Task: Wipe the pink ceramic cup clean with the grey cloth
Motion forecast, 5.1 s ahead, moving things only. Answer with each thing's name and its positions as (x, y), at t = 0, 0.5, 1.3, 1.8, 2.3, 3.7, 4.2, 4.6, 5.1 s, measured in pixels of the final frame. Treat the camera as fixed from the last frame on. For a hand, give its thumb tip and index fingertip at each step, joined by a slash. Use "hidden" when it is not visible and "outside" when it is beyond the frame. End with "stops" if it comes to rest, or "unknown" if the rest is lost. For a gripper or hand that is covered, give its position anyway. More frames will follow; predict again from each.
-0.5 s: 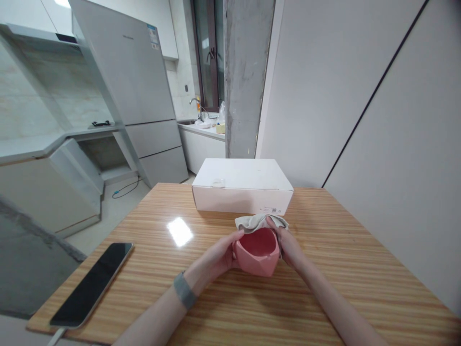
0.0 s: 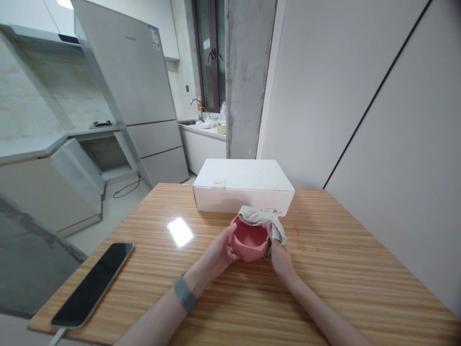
pink ceramic cup: (251, 238) (255, 247) (260, 249) (251, 237) (259, 251) (249, 234) (259, 242) (251, 233) (249, 233)
grey cloth: (267, 219) (266, 219) (269, 221) (269, 218) (268, 221) (270, 218) (271, 218) (274, 219) (276, 226)
left hand: (237, 225)/(246, 229) (240, 228)/(249, 236) (241, 229)/(251, 239) (242, 232)/(245, 232) (242, 228)/(253, 235) (241, 229)/(236, 221) (242, 229)/(244, 227) (241, 227)/(237, 217) (256, 250)/(240, 215)
right hand: (266, 223)/(259, 225) (269, 217)/(263, 221) (272, 218)/(266, 224) (267, 222)/(261, 220) (272, 217)/(266, 226) (266, 222)/(261, 221) (273, 214)/(265, 219) (273, 222)/(265, 220) (275, 224)/(267, 218)

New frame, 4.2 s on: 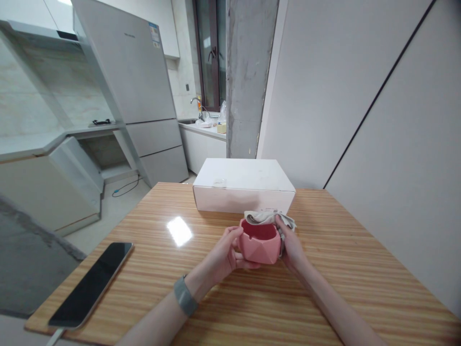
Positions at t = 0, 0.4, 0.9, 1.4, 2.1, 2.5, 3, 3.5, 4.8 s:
pink ceramic cup: (260, 242) (252, 233) (250, 234) (248, 228) (241, 230) (252, 225) (246, 231) (255, 227) (250, 232)
grey cloth: (272, 218) (275, 220) (277, 227) (276, 223) (267, 227) (275, 224) (271, 225) (278, 223) hidden
left hand: (243, 229)/(244, 227) (242, 227)/(238, 217) (257, 250)/(240, 215) (228, 217)/(251, 221) (232, 220)/(237, 219) (235, 223)/(243, 217) (242, 229)/(231, 210) (237, 225)/(240, 214) (245, 231)/(240, 215)
right hand: (274, 215)/(266, 219) (274, 222)/(266, 220) (276, 224)/(267, 218) (279, 217)/(267, 213) (269, 223)/(260, 218) (274, 217)/(265, 216) (269, 220)/(262, 215) (276, 220)/(271, 214) unknown

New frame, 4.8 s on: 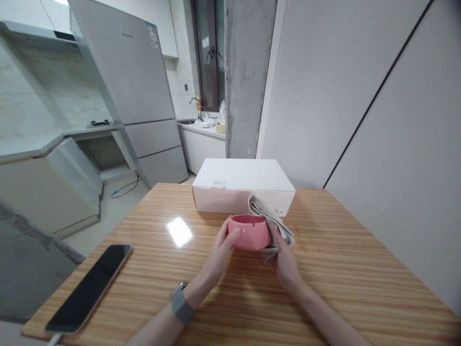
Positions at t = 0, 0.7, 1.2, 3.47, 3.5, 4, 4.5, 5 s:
grey cloth: hidden (268, 228) (277, 224) (279, 223) (279, 224) (269, 226) (278, 224) (273, 223)
left hand: (244, 232)/(240, 216) (233, 227)/(233, 216) (240, 228)/(239, 214) (241, 230)/(239, 215) (242, 231)/(240, 215) (241, 232)/(236, 217) (243, 231)/(239, 216) (250, 237)/(235, 214)

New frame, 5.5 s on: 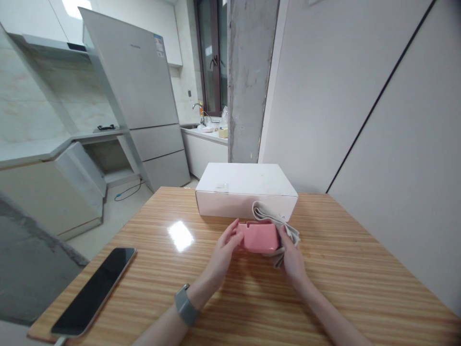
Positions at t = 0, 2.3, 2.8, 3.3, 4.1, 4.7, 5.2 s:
pink ceramic cup: (258, 237) (254, 237) (250, 239) (252, 252) (247, 240) (247, 240) (246, 236)
grey cloth: (279, 229) (276, 229) (277, 231) (278, 234) (272, 230) (270, 233) (267, 234)
left hand: (241, 230)/(239, 220) (243, 232)/(234, 218) (247, 238)/(234, 220) (242, 239)/(253, 238) (230, 225)/(256, 234) (240, 234)/(244, 223) (239, 231)/(242, 224)

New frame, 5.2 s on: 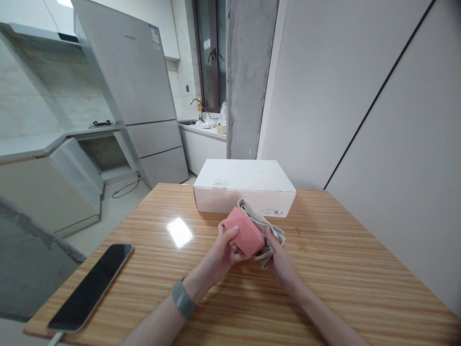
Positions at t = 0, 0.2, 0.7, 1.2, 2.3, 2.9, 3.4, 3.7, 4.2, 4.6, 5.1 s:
left hand: (237, 227)/(240, 219) (239, 229)/(238, 219) (239, 228)/(228, 217) (241, 232)/(233, 217) (242, 233)/(232, 216) (238, 229)/(231, 211) (246, 235)/(231, 212) (236, 224)/(232, 211) (240, 227)/(233, 212) (245, 234)/(231, 216) (243, 232)/(232, 212)

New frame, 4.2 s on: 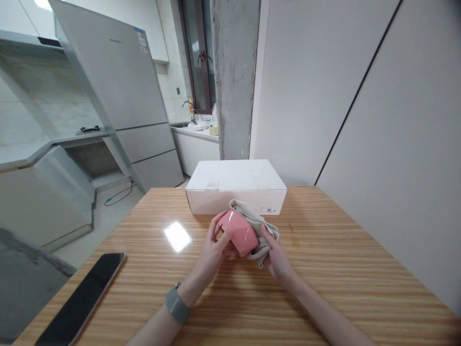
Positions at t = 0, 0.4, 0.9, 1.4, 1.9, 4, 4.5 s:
left hand: (232, 227)/(225, 212) (237, 233)/(224, 217) (235, 232)/(224, 213) (244, 243)/(225, 213) (239, 236)/(226, 214) (243, 242)/(226, 215) (241, 238)/(225, 215)

